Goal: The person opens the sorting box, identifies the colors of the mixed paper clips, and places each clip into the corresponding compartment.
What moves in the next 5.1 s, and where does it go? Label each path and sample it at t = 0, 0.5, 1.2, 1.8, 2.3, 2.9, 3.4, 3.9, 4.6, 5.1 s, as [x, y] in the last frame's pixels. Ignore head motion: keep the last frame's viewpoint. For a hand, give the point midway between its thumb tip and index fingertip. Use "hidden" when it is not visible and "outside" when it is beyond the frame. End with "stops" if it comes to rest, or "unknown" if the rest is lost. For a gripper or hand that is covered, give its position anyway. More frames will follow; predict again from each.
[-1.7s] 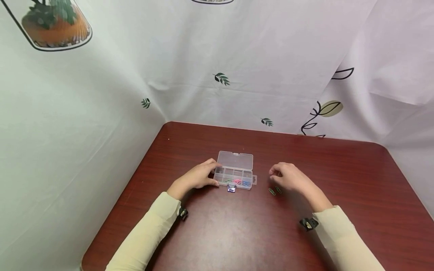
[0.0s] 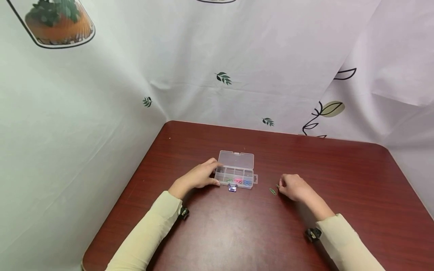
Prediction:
green paper clip: [278, 187] [269, 178] [250, 171] [234, 172] [229, 176] hidden hidden hidden hidden hidden
right hand: [281, 190] [270, 178] [248, 173] [233, 174] [227, 175] [234, 173] [251, 174] [263, 178] [272, 191] [273, 195]

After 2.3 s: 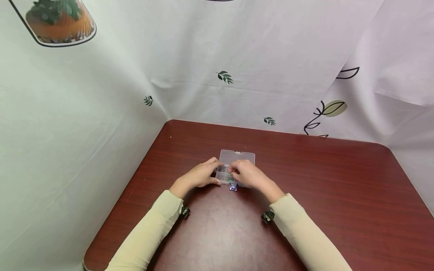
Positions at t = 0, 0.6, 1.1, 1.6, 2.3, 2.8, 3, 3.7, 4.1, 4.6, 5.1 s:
green paper clip: [274, 191] [274, 191] [274, 191] [274, 191] [274, 191] [273, 191] [272, 191] [272, 186] [263, 180] [246, 176] [234, 177]
right hand: [228, 175] [235, 172] [252, 173] [264, 178] [274, 191] [274, 194] [275, 195] [273, 188] [265, 182] [246, 178] [234, 177]

